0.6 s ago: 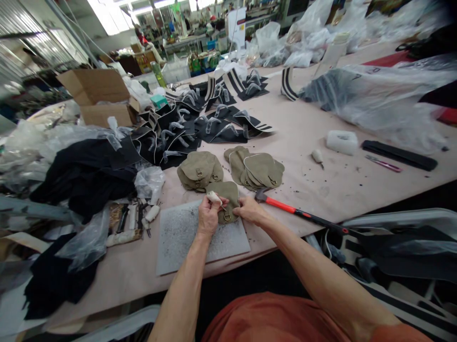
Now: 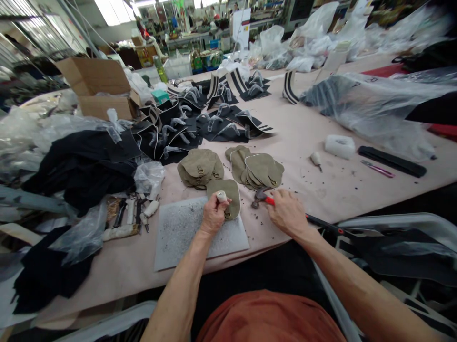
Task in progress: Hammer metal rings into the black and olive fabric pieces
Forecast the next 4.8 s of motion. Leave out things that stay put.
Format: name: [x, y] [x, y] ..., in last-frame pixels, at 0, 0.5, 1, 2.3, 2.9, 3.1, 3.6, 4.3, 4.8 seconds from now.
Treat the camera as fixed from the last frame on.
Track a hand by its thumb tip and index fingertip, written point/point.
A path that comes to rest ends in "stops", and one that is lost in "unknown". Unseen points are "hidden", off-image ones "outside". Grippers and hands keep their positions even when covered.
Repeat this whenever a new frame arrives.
claw hammer with red and black handle: [291, 211] [291, 234] [285, 198] [291, 210] stops
metal punch with white wrapped grip: [221, 198] [225, 199] [224, 201] [223, 200] [223, 200] [216, 186] [185, 206] stops
olive fabric flap with metal ring: [225, 195] [225, 195] [225, 195] [225, 195] [225, 195] [230, 196] [230, 183] [199, 162] [199, 162]
left hand: [228, 202]/[227, 200] [229, 204]/[230, 203] [228, 205]/[229, 203] [229, 205]/[229, 202] [233, 197]/[222, 203] [227, 181]/[214, 188] [191, 204]/[190, 209] [192, 203]/[190, 207] [194, 201]/[190, 204]
right hand: [269, 205]/[271, 201] [280, 225]/[285, 232] [266, 198]/[273, 204] [244, 203]/[246, 205] [234, 204]/[235, 206] [235, 204]/[235, 206] [230, 171]/[235, 173] [222, 169]/[223, 170] [275, 184]/[268, 175]

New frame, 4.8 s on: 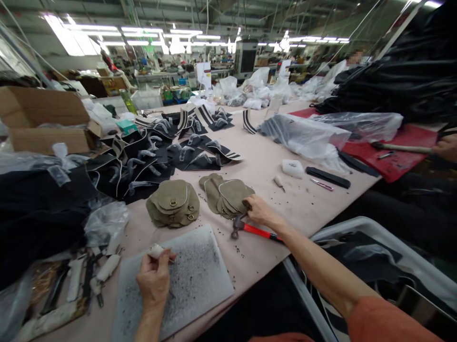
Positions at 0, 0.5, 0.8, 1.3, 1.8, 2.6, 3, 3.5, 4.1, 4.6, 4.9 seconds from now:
claw hammer with red and black handle: [270, 236] [270, 236] [270, 236] [270, 236] [270, 236] [270, 236] [270, 236] [274, 249] [245, 244] [253, 236] [266, 242]
metal punch with white wrapped grip: [158, 253] [157, 252] [158, 252] [158, 253] [158, 254] [187, 241] [190, 241] [197, 244] stops
olive fabric flap with metal ring: [236, 195] [239, 191] [231, 187] [195, 237] stops
left hand: [168, 248]/[165, 252] [167, 248]/[163, 252] [167, 249]/[164, 253] [169, 251]/[166, 255] [170, 250]/[167, 247] [193, 241]/[192, 240] [198, 241]/[197, 242] [204, 246]/[203, 246] stops
right hand: [252, 211]/[244, 203] [250, 202]/[245, 200] [233, 195]/[229, 192] [208, 254]/[208, 257] [206, 258]/[205, 263] [208, 266]/[204, 266] [210, 266]/[205, 265] [270, 250]/[275, 253] [236, 244]/[245, 246] [243, 242]/[250, 245] [258, 239]/[267, 251]

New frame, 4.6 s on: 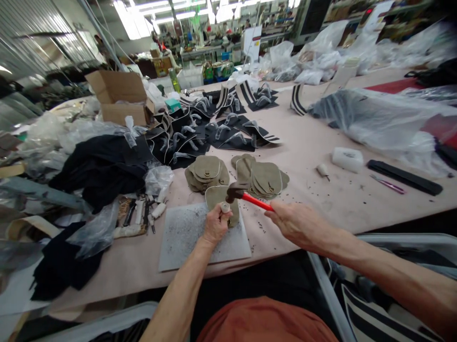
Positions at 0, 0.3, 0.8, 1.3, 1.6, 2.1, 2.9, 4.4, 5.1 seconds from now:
claw hammer with red and black handle: [277, 211] [290, 223] [269, 212] [292, 217] [291, 221] stops
metal punch with white wrapped grip: [225, 208] [224, 208] [224, 209] [223, 206] [224, 207] [199, 178] [207, 202] [202, 210] [200, 209]
olive fabric flap with metal ring: [220, 200] [220, 200] [220, 200] [220, 200] [220, 200] [223, 206] [226, 205] [262, 182] [201, 171]
left hand: [228, 213]/[228, 211] [228, 212]/[228, 211] [228, 212]/[228, 212] [229, 212]/[227, 203] [228, 213]/[229, 204] [215, 178]/[207, 178] [213, 195]/[211, 201] [206, 209]/[206, 213] [205, 208]/[205, 210]
right hand: [266, 213]/[273, 218] [281, 218]/[289, 230] [260, 209]/[266, 212] [283, 214]/[288, 222] [240, 221]/[235, 210] [232, 220]/[230, 214] [221, 230]/[225, 208] [262, 172]/[258, 177] [218, 179]/[223, 172]

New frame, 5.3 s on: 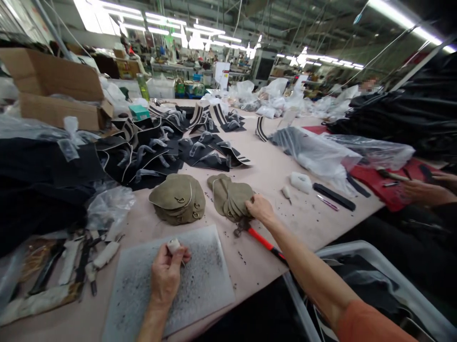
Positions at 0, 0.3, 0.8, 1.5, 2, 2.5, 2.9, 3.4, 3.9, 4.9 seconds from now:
claw hammer with red and black handle: [272, 249] [272, 249] [272, 249] [272, 249] [272, 249] [272, 249] [272, 249] [276, 259] [277, 241] [270, 239]
metal punch with white wrapped grip: [174, 247] [175, 245] [174, 246] [175, 249] [180, 245] [202, 233] [205, 234] [213, 236] stops
olive fabric flap with metal ring: [241, 199] [241, 199] [241, 196] [217, 213] [208, 234] [213, 231] stops
left hand: [182, 247]/[180, 247] [184, 246]/[180, 246] [184, 246]/[180, 247] [185, 248]/[181, 252] [191, 245]/[187, 247] [212, 233]/[206, 231] [213, 234]/[209, 236] [220, 240]/[217, 240] [219, 243]/[218, 242] [216, 245]/[217, 242]
right hand: [248, 202]/[250, 203] [253, 204]/[257, 203] [246, 207]/[247, 210] [219, 235]/[217, 236] [218, 266]/[208, 257] [221, 272]/[215, 257] [222, 272]/[216, 256] [272, 257]/[275, 260] [266, 244]/[269, 251] [263, 244]/[271, 253]

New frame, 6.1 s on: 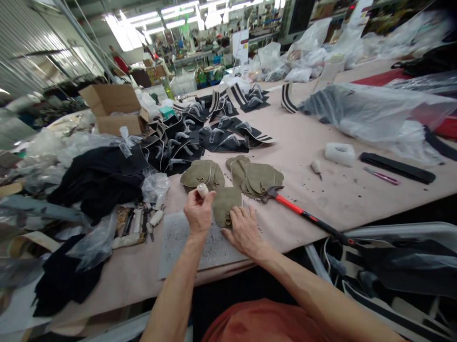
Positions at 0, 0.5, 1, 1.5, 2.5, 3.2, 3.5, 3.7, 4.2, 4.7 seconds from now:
metal punch with white wrapped grip: [203, 192] [191, 206] [180, 219] [183, 211] [182, 211] [183, 211] [203, 204] [210, 206] [211, 205] [220, 207]
olive fabric flap with metal ring: [227, 205] [211, 170] [196, 136] [194, 172] stops
olive fabric flap with metal ring: [262, 178] [262, 178] [262, 178] [262, 178] [259, 170] [218, 206] stops

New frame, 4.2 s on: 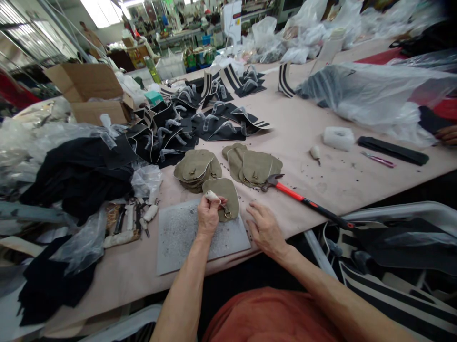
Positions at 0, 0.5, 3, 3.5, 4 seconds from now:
claw hammer with red and black handle: [302, 199] [304, 201] hidden [282, 201] [282, 201]
metal punch with white wrapped grip: [213, 198] [222, 199] hidden hidden [182, 209]
olive fabric flap with metal ring: [224, 197] [224, 197] hidden [217, 192] [237, 183]
left hand: [219, 196]/[218, 198] [228, 203]/[226, 202] unknown
right hand: [251, 219]/[246, 210] [303, 204]/[307, 205] unknown

